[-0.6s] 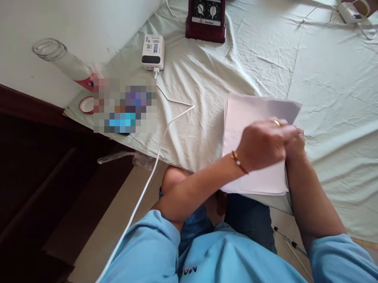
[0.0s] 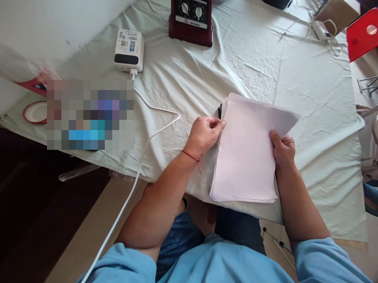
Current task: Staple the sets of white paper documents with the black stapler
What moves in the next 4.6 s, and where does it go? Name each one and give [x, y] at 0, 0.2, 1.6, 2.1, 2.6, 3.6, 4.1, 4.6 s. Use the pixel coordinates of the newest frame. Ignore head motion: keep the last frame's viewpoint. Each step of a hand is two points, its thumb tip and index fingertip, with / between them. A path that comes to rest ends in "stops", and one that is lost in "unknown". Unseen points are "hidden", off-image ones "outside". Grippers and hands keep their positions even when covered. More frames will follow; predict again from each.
left hand: [227, 122]/[224, 130] [225, 124]/[222, 128] [227, 116]/[217, 118] [232, 111]/[232, 124] [274, 168]/[250, 133] [233, 124]/[214, 127] [229, 121]/[216, 127] [230, 129]/[218, 137]

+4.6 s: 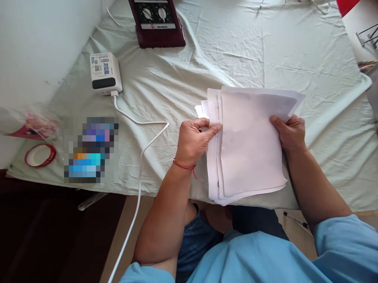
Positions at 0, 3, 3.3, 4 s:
stack of white paper documents: [248, 143] [248, 151] [243, 157] [239, 150]
left hand: [221, 126]/[211, 137] [234, 116]/[229, 129] [242, 121]/[225, 131] [216, 125]/[209, 127]
right hand: [270, 117]/[272, 117] [259, 128]/[267, 104] [247, 136]/[235, 129] unknown

